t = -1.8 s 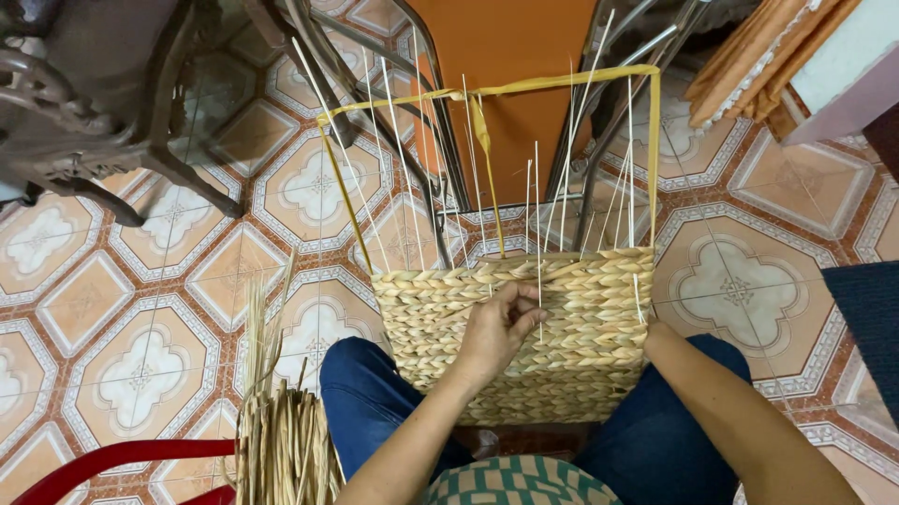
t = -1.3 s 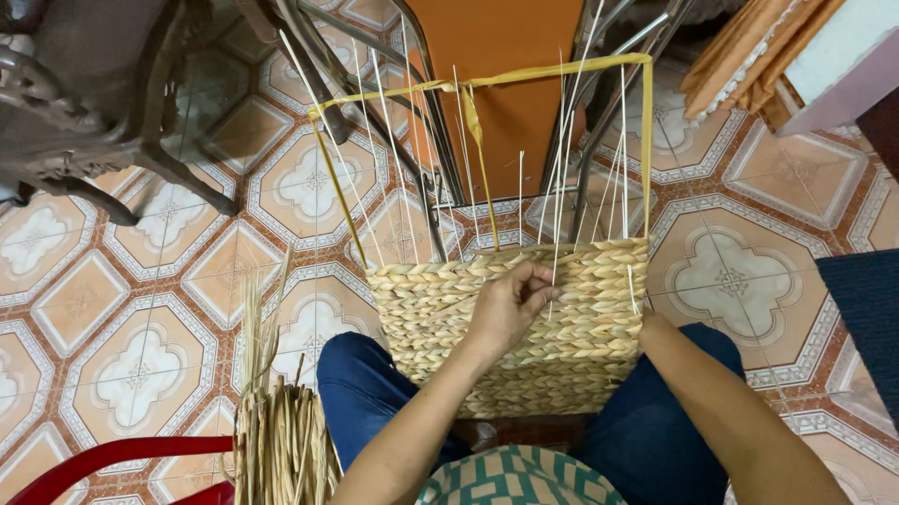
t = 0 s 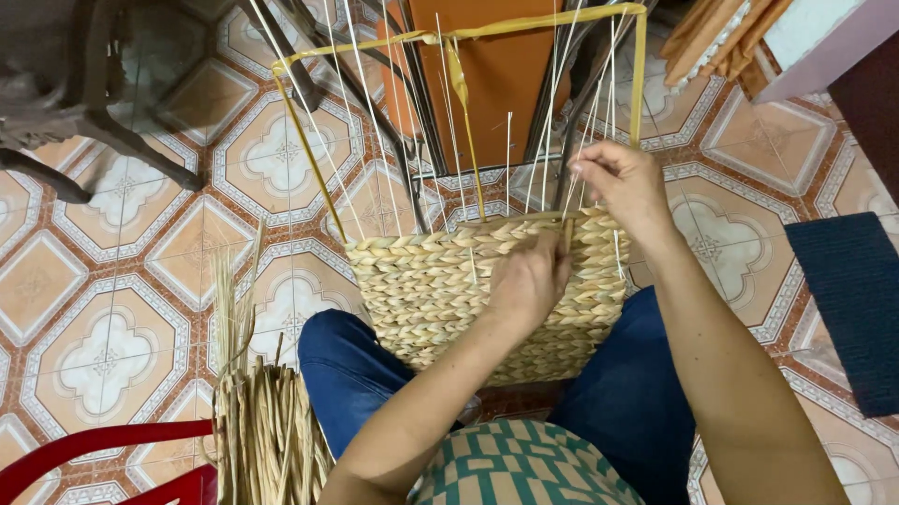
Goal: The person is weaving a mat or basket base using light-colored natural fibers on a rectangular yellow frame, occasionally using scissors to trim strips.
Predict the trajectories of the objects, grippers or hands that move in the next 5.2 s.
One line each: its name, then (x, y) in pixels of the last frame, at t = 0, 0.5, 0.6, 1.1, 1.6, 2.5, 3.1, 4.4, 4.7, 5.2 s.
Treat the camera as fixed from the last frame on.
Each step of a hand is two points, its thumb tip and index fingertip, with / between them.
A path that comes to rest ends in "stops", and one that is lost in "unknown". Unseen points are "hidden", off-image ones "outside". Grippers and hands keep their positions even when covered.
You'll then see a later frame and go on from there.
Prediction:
woven fiber panel on yellow frame: (486, 241) (484, 243) (486, 242) (483, 239) (486, 239) (506, 243) (518, 249) (504, 247) (496, 243) (499, 238)
tan dried fiber strip: hidden hidden hidden hidden hidden hidden hidden (150, 403) (352, 326) (376, 307)
left hand: (567, 259)/(554, 251) (570, 250)/(562, 245) (577, 256)/(563, 249) (532, 228)/(534, 215) (546, 230)/(537, 219) (508, 220)/(507, 230) (272, 327)/(271, 325) (65, 313)/(101, 286) (537, 229)/(535, 209) (560, 210)/(556, 204)
right hand: (579, 164)/(576, 163) (570, 164)/(567, 164) (564, 169)/(560, 170) (582, 179)/(575, 173) (544, 215)/(545, 208) (558, 209)/(557, 201) (582, 202)/(588, 191) (570, 201)/(571, 201) (575, 204)/(576, 200) (575, 222)/(579, 216)

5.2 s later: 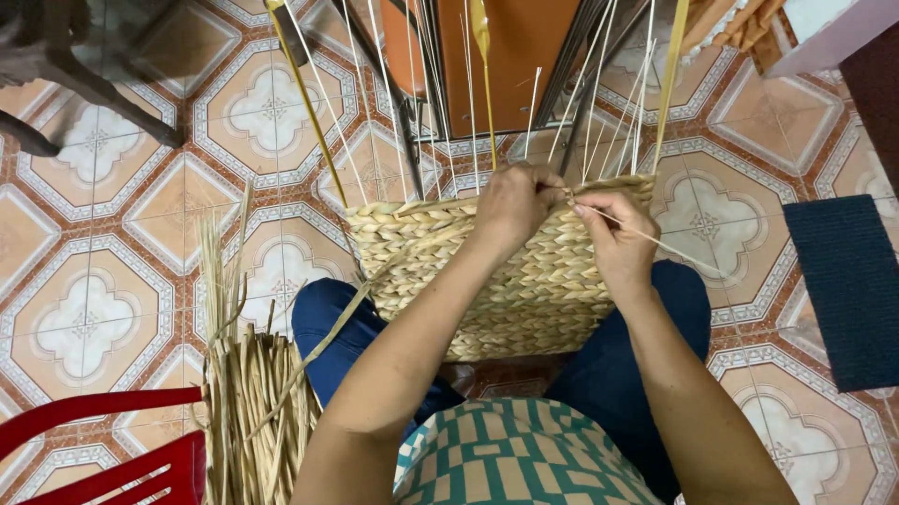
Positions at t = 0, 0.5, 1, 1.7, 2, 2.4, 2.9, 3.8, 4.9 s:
tan dried fiber strip: (365, 286) (357, 283) (359, 278) (371, 301) (356, 333) (361, 329) (352, 221) (385, 238) (376, 233)
left hand: (563, 191)/(559, 184) (554, 197)/(544, 186) (525, 201)/(523, 195) (541, 175)/(538, 180) (497, 190)/(492, 192) (504, 223)/(519, 184) (529, 187)/(512, 176) (480, 197)/(466, 157) (513, 186)/(492, 181)
right hand: (578, 206)/(583, 199) (567, 177)/(571, 176) (563, 178)/(560, 171) (558, 175)/(553, 170) (540, 185)/(531, 174) (559, 162)/(556, 155) (533, 178)/(533, 173) (523, 183)/(519, 171) (519, 177)/(517, 173)

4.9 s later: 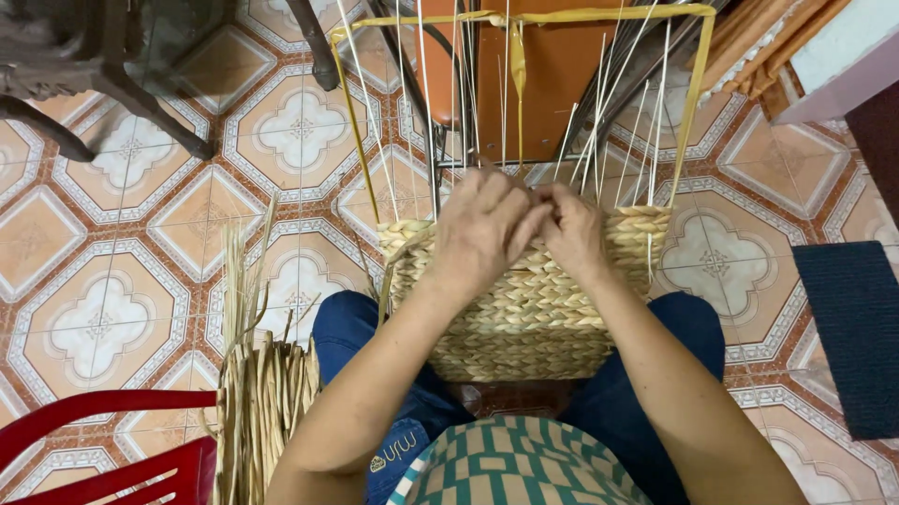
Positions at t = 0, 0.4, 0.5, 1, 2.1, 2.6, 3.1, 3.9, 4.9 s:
woven fiber panel on yellow frame: (523, 240) (525, 244) (524, 244) (524, 238) (540, 234) (542, 233) (536, 240) stops
tan dried fiber strip: (405, 247) (415, 251) (414, 254) (399, 297) (440, 263) (441, 258) (434, 263) (398, 285) hidden
pale dried fiber strip: hidden hidden hidden hidden hidden hidden (274, 294) (367, 273) (372, 278)
left hand: (539, 211)/(520, 205) (510, 196)/(509, 175) (504, 187)/(501, 173) (508, 198)/(504, 177) (298, 318)/(293, 318) (286, 316)/(291, 321) (414, 214)/(414, 193) (521, 204)/(509, 202) (526, 213)/(516, 204)
right hand: (541, 205)/(540, 201) (537, 198)/(537, 190) (533, 202)/(529, 198) (532, 203)/(526, 199) (557, 204)/(554, 187) (554, 203)/(551, 188) (547, 205)/(544, 189) stops

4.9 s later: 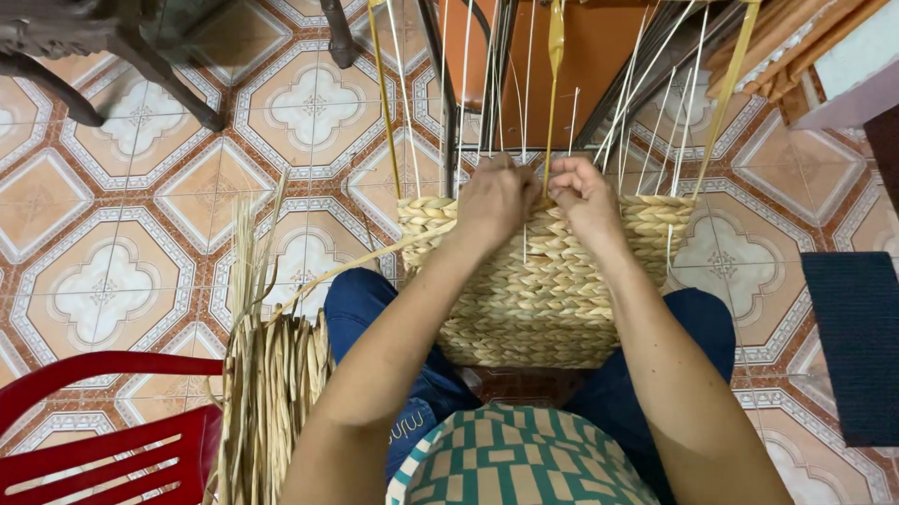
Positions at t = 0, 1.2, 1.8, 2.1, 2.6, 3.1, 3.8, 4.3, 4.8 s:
pale dried fiber strip: (377, 254) (368, 254) (369, 248) (368, 249) (371, 255) (385, 227) hidden hidden hidden
left hand: (538, 195)/(528, 186) (524, 185)/(516, 188) (516, 199)/(506, 143) (466, 211)/(456, 198) (490, 217)/(486, 197) (511, 215)/(501, 196) (511, 183)/(511, 189) (475, 176)/(487, 146) (465, 215)/(455, 201)
right hand: (557, 191)/(552, 169) (544, 190)/(540, 181) (533, 196)/(524, 190) (531, 192)/(529, 186) (534, 193)/(529, 182) (514, 198)/(515, 191) (524, 196)/(522, 195) (511, 205)/(506, 194) (511, 203)/(506, 194)

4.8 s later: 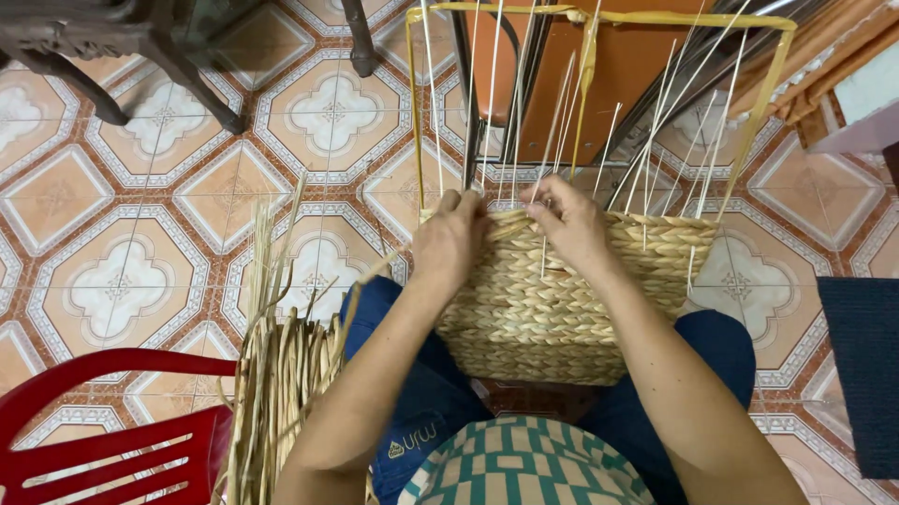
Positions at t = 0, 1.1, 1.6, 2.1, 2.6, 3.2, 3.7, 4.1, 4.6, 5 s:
left hand: (487, 222)/(478, 208) (512, 213)/(510, 214) (487, 146)/(511, 144) (459, 219)/(456, 203) (493, 219)/(490, 199) (500, 187)/(503, 193) (473, 178)/(489, 154) (445, 216)/(433, 209) (463, 227)/(460, 206) (472, 200)/(462, 195)
right hand: (533, 212)/(528, 202) (524, 203)/(522, 201) (526, 202)/(519, 194) (519, 203)/(520, 199) (531, 197)/(525, 194) (514, 200)/(519, 205) (510, 200)/(502, 198) (502, 203)/(503, 197) (518, 189)/(517, 187) (493, 200)/(496, 197)

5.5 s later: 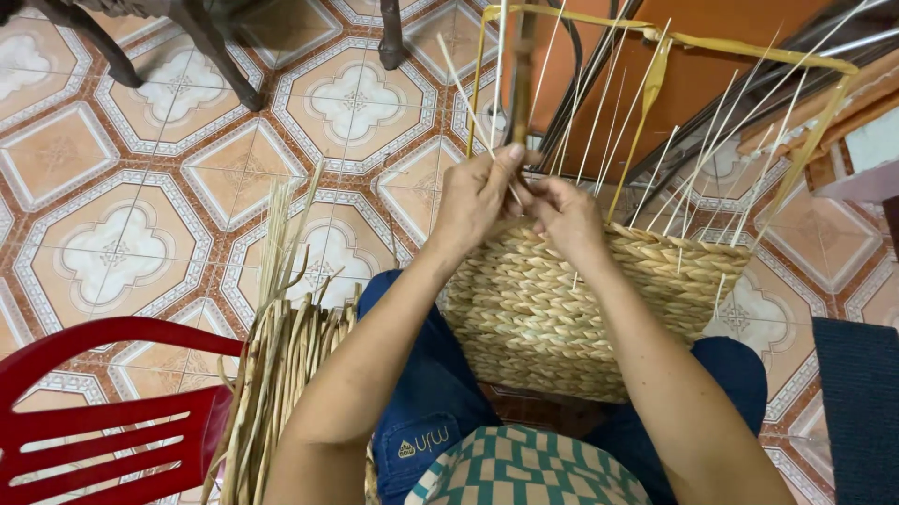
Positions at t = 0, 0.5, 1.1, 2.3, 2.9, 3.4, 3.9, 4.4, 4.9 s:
left hand: (520, 155)/(530, 158) (468, 214)/(463, 207) (477, 210)/(462, 192) (460, 214)/(451, 209) (461, 214)/(450, 198) (485, 165)/(476, 188) (449, 205)/(438, 192) (457, 224)/(450, 204) (448, 188)/(431, 183)
right hand: (533, 202)/(530, 198) (519, 205)/(518, 199) (501, 220)/(502, 202) (511, 210)/(499, 201) (482, 218)/(482, 205) (501, 198)/(500, 191) (480, 208)/(474, 200) (497, 179)/(495, 178) (464, 194)/(468, 194)

